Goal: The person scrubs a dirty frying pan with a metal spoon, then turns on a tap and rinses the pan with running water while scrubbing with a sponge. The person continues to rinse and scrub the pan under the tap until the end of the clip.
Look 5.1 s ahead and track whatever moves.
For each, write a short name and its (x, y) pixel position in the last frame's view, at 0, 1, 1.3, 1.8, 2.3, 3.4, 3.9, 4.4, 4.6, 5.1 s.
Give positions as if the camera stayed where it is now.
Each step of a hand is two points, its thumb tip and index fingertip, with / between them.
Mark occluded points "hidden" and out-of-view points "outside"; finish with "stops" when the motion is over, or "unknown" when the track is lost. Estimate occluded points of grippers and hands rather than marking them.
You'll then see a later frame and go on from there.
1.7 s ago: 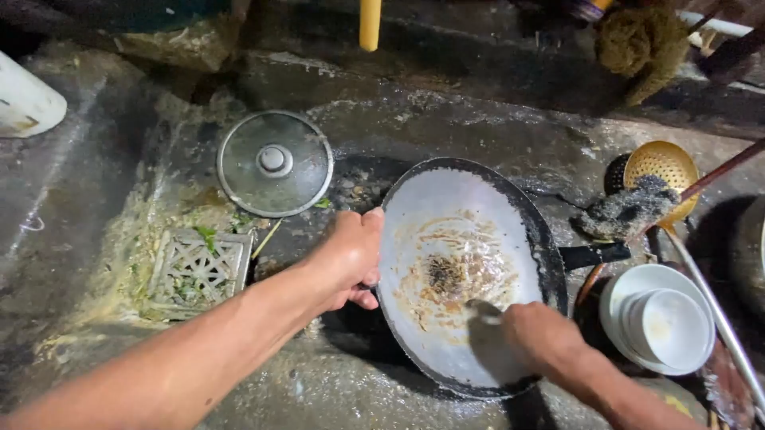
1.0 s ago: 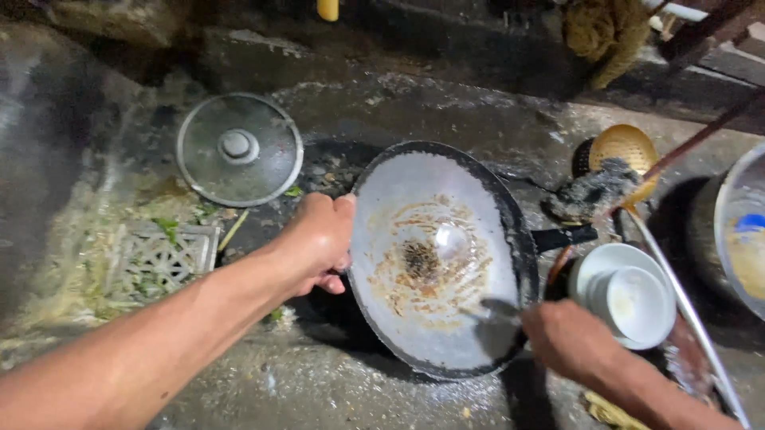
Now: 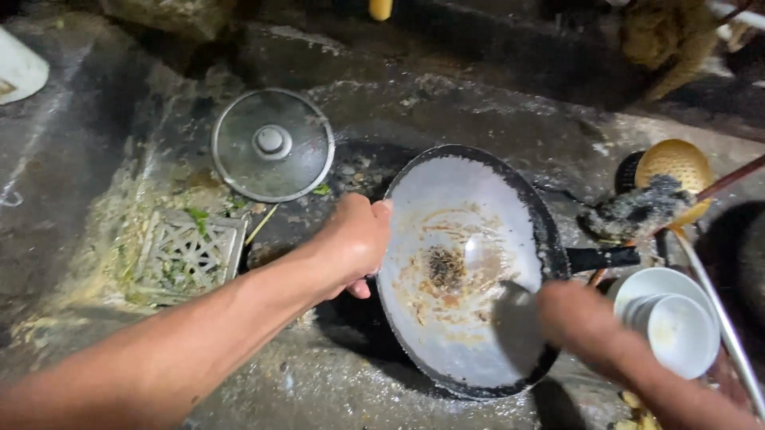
metal spoon: (521, 296) (492, 273) (456, 298) (478, 298) (438, 296) (451, 265) (429, 283) (445, 266) (498, 221) (443, 223)
left hand: (374, 212)/(372, 206) (377, 222)/(391, 248) (359, 219)/(349, 217) (359, 222)/(359, 217) (367, 216)/(359, 215) (364, 222)/(383, 235) (360, 215)/(357, 217) (357, 216)/(357, 231) (362, 214)/(362, 246) (354, 223)/(352, 233)
right hand: (553, 313)/(552, 321) (499, 301)/(514, 311) (446, 323)/(476, 354) (479, 321)/(494, 351) (441, 332)/(468, 355) (463, 296)/(462, 309) (462, 293)/(477, 307) (470, 284)/(472, 307) (496, 244)/(500, 250) (456, 247)/(449, 269)

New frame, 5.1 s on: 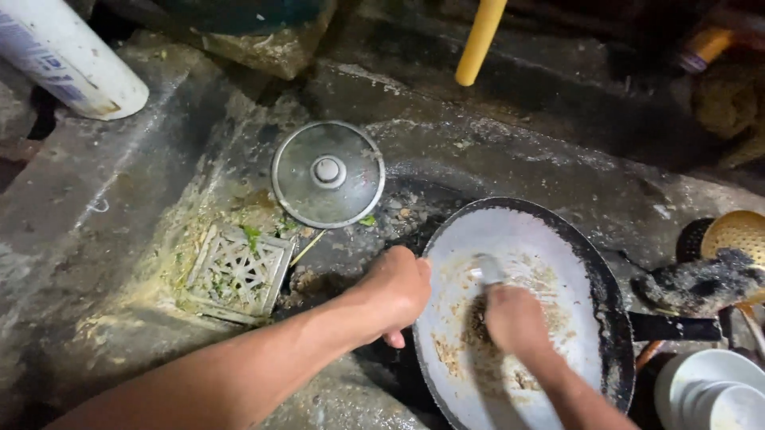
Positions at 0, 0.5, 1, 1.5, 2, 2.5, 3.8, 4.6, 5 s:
metal spoon: (489, 271) (473, 287) (484, 294) (542, 319) (542, 365) (574, 296) (490, 340) (514, 354) (472, 361)
left hand: (410, 269)/(403, 275) (413, 264)/(404, 268) (409, 268)/(398, 270) (418, 261)/(400, 269) (422, 260)/(407, 267) (427, 263)/(413, 279) stops
right hand: (501, 298)/(491, 320) (492, 310)/(487, 330) (503, 325)/(494, 346) (578, 329)/(578, 329) (585, 372)/(584, 385) (612, 321)/(626, 336) (498, 383)/(514, 399) (519, 384)/(525, 400) (481, 374)/(493, 420)

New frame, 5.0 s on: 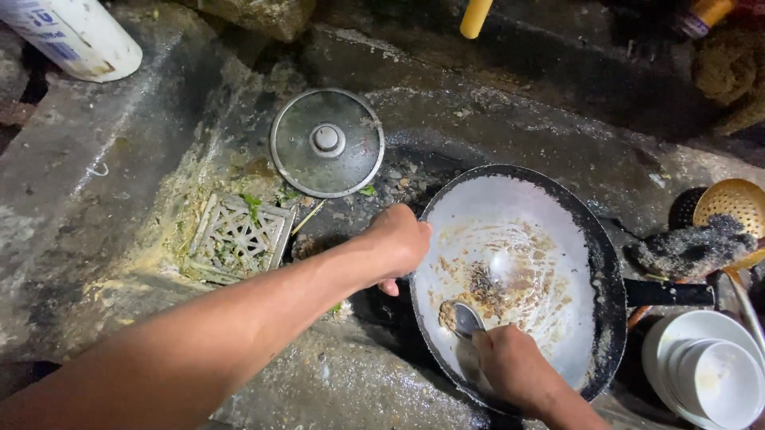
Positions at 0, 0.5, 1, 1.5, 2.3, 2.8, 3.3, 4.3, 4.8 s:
metal spoon: (467, 321) (442, 300) (371, 230) (510, 291) (534, 277) (483, 288) (529, 284) (542, 288) (490, 318)
left hand: (422, 227)/(403, 231) (417, 207)/(394, 220) (239, 168)/(250, 187) (393, 218)/(388, 235) (393, 232)/(401, 251) (395, 229)/(407, 258) (401, 232)/(408, 266) (391, 235)/(401, 269) (400, 238)/(407, 267)
right hand: (475, 332)/(486, 374) (451, 324)/(451, 351) (396, 258)/(398, 281) (528, 328)/(539, 338) (535, 308)/(533, 328) (502, 314)/(498, 336) (533, 302)/(536, 327) (539, 319)/(542, 330) (490, 338)/(507, 367)

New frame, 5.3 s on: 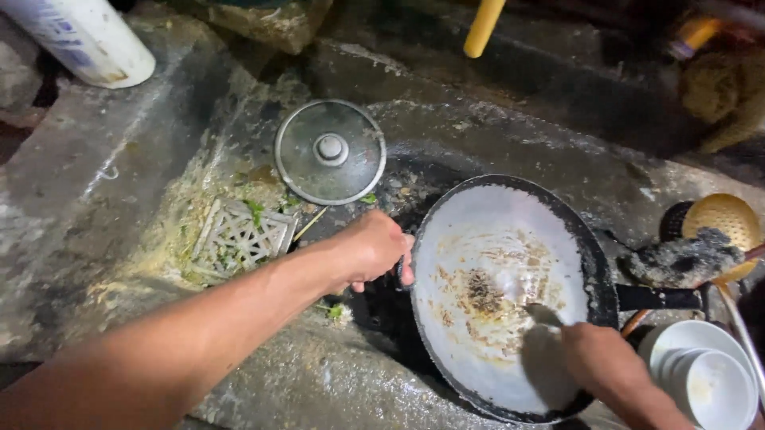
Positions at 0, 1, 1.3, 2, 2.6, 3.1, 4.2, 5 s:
metal spoon: (545, 317) (488, 342) (569, 282) (539, 260) (507, 288) (462, 272) (474, 330) (450, 343)
left hand: (396, 243)/(403, 276) (406, 240)/(409, 279) (410, 244)/(408, 280) (402, 246)/(404, 272) (404, 251)/(402, 278) (403, 254)/(393, 259) (407, 252)/(402, 272) (403, 255)/(393, 259)
right hand: (541, 349)/(555, 357) (520, 385)/(521, 389) (591, 312)/(590, 322) (555, 300)/(552, 308) (530, 321)/(525, 316) (478, 283)/(483, 314) (487, 357)/(495, 376) (461, 356)/(476, 395)

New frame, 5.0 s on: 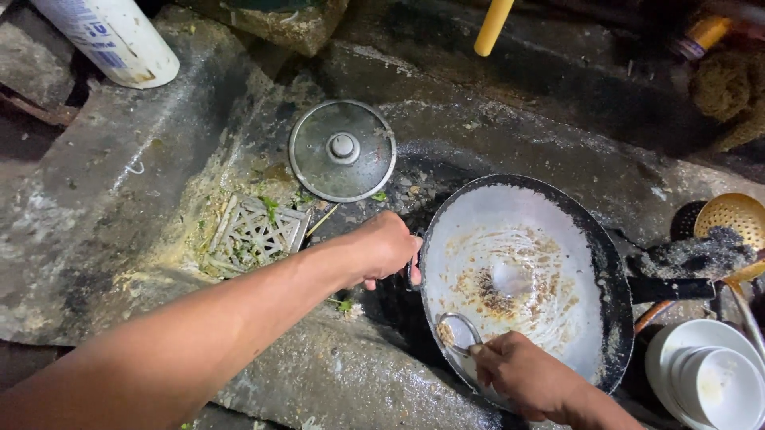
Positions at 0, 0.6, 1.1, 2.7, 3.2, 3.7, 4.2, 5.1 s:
metal spoon: (459, 334) (432, 305) (404, 276) (528, 309) (499, 282) (643, 418) outside (607, 389)
left hand: (413, 244)/(404, 250) (278, 189)/(286, 205) (356, 246)/(324, 267) (562, 294)/(542, 308) (524, 261)/(505, 274) (684, 406)/(686, 420) outside (617, 368)/(621, 391)
right hand: (469, 347)/(484, 385) (367, 300)/(378, 324) (408, 308)/(401, 332) outside unknown

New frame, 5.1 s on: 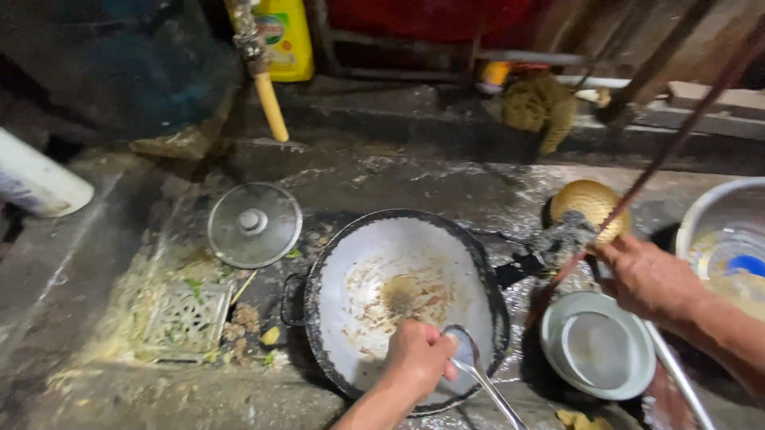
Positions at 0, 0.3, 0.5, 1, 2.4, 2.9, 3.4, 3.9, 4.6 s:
black-rimmed frying pan: (406, 311) (406, 311) (406, 311) (406, 311) (406, 311) (376, 288) (318, 271) (321, 273) (326, 267)
metal spoon: (473, 368) (494, 368) (584, 369) (607, 368) hidden hidden hidden hidden hidden
grey steel wool scrubbing sponge: (562, 240) (561, 239) (573, 245) (588, 231) (399, 323) (364, 290) (293, 293) (299, 229) (301, 229)
left hand: (452, 344)/(447, 361) (470, 345)/(469, 358) (563, 344)/(562, 367) (405, 277)/(387, 290) (220, 95)/(208, 101) (266, 260)/(262, 255) (209, 293)/(221, 326) (212, 302)/(219, 334) (213, 301)/(235, 328)
right hand: (603, 281)/(591, 245) (584, 250)/(570, 239) (598, 257)/(597, 260) (623, 232)/(625, 244) (397, 345)/(397, 297) (356, 306)/(366, 277) (297, 302)/(299, 296) (270, 244)/(287, 268) (274, 245)/(285, 269)

